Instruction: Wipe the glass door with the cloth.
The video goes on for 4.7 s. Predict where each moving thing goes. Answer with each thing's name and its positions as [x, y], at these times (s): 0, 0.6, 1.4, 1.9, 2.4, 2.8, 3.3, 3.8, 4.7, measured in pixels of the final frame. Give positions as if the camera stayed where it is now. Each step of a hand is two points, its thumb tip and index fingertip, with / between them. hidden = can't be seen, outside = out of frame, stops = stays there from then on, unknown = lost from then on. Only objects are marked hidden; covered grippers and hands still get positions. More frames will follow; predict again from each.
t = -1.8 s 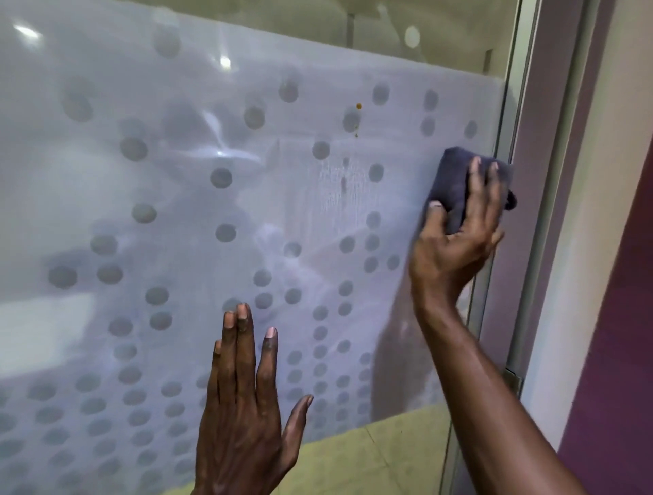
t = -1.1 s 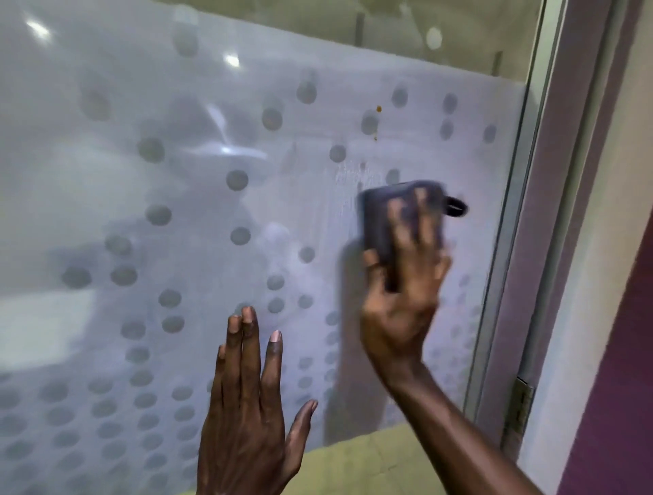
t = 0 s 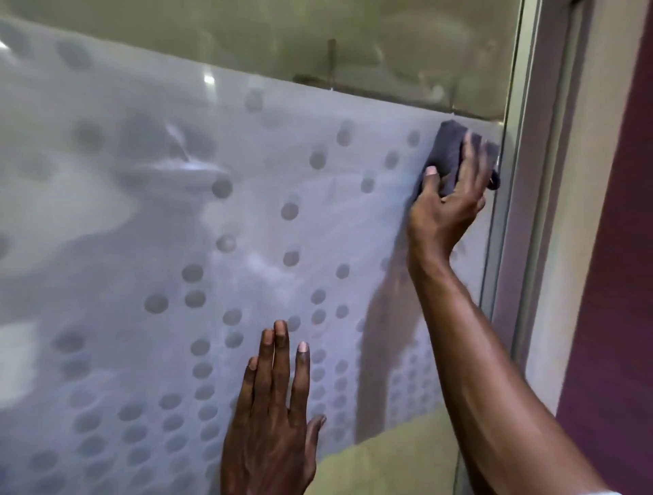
grey-purple cleaning cloth: [457, 163] [377, 141] [445, 309] [476, 224] [467, 255] [414, 324] [426, 165] [368, 363] [288, 366]
left hand: [325, 442]/[291, 347] [386, 401]/[346, 339] [382, 391]/[352, 335] [378, 392]/[351, 339] [355, 417]/[311, 367] [355, 418]/[306, 373] [333, 421]/[283, 375] [275, 447]/[224, 393] [210, 453]/[121, 402]
right hand: [429, 175]/[470, 137] [390, 191]/[369, 132] [452, 340]/[441, 301] [467, 262]/[476, 219] [462, 287]/[464, 246] [429, 352]/[406, 325] [416, 211]/[421, 152] [390, 393]/[351, 361] [318, 394]/[266, 364]

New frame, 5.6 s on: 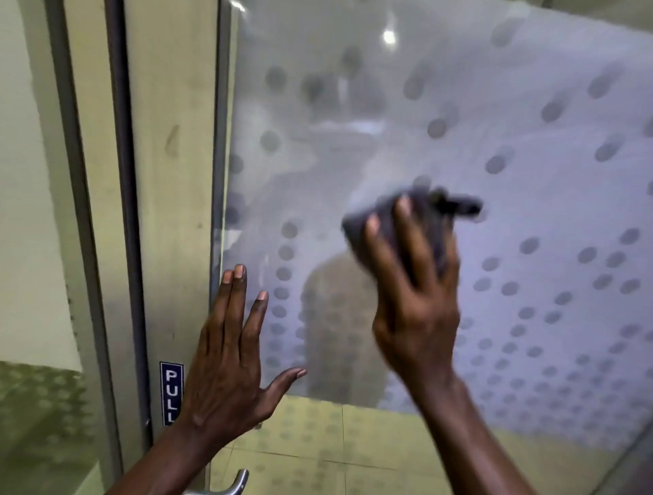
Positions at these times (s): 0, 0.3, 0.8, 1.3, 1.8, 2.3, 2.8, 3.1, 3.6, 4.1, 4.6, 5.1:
grey-purple cleaning cloth: [396, 233] [380, 86] [321, 260] [271, 208] [255, 22] [562, 84] [486, 232] [642, 289] [559, 337] [523, 266] outside [583, 199]
left hand: [305, 358]/[256, 286] [288, 352]/[237, 279] [281, 358]/[237, 283] [287, 362]/[247, 289] [317, 354]/[279, 272] [317, 351]/[281, 276] [317, 355]/[282, 274] [335, 358]/[301, 281] [376, 366]/[343, 288] [422, 384]/[408, 309] [446, 368]/[428, 292] [469, 389]/[452, 316]
right hand: [408, 273]/[380, 223] [375, 152]/[361, 66] [337, 294]/[301, 247] [284, 247]/[248, 191] [278, 109]/[238, 6] [494, 134]/[590, 31] [480, 296]/[495, 209] [590, 290]/outside [539, 378]/[571, 318] [500, 311]/[523, 247] outside [602, 248]/[599, 184]

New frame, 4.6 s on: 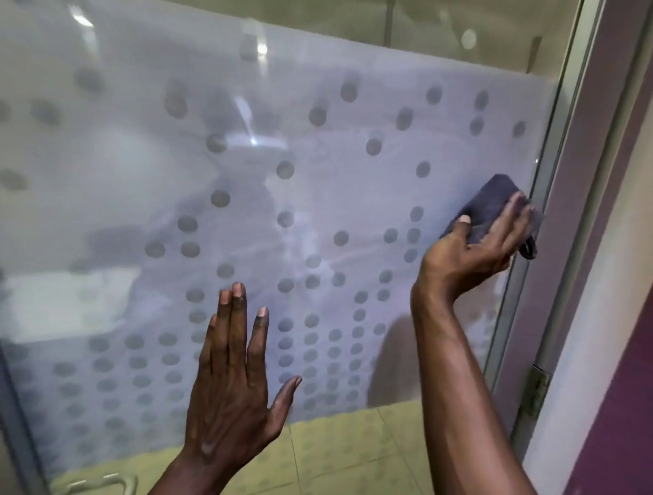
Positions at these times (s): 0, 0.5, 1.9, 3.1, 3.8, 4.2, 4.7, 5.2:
grey-purple cleaning cloth: [495, 214] [351, 192] [505, 300] [129, 366] [302, 365] [267, 396] outside outside
left hand: [295, 371]/[254, 303] [326, 383]/[288, 320] [327, 382]/[288, 322] [86, 453]/[23, 382] [80, 460]/[18, 384] [86, 465]/[12, 384] outside outside
right hand: [459, 220]/[521, 200] [382, 231]/[352, 178] [486, 322]/[514, 283] [131, 413]/[98, 355] [283, 408]/[302, 347] [236, 410]/[280, 377] outside/[166, 494] outside

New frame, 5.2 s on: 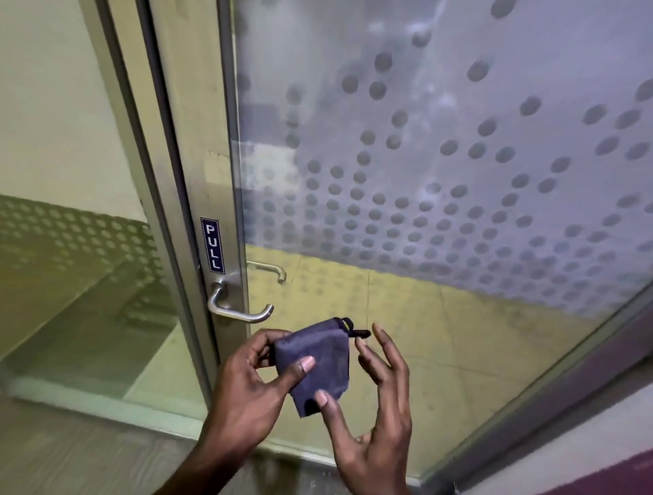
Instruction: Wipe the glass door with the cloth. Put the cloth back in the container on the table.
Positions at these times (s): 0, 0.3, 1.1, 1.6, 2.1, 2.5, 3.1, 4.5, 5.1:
grey-purple cleaning cloth: [313, 362] [272, 430] outside hidden hidden hidden hidden hidden hidden
left hand: [311, 363]/[298, 343] [264, 433]/[252, 416] outside unknown
right hand: [322, 389]/[359, 339] [296, 418]/[303, 379] outside unknown

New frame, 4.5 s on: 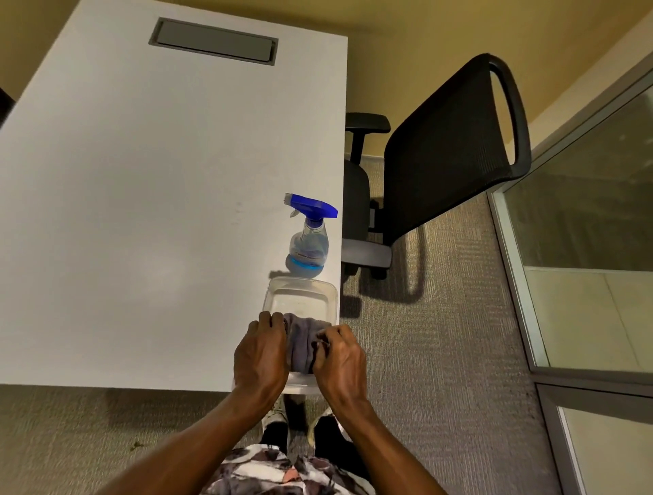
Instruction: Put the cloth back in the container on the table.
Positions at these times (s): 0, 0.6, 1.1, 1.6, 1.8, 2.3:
spray bottle with blue trigger head: [309, 238] [309, 238] [311, 238] [328, 254] [315, 276] [302, 291]
left hand: [288, 335]/[279, 315] [269, 349]/[254, 340] [258, 348]/[251, 346] [256, 349]/[250, 348] stops
right hand: [326, 343]/[321, 330] [312, 247]/[342, 219] [311, 233]/[330, 220] [328, 265]/[348, 246] [314, 283]/[331, 261] [307, 296]/[317, 276]

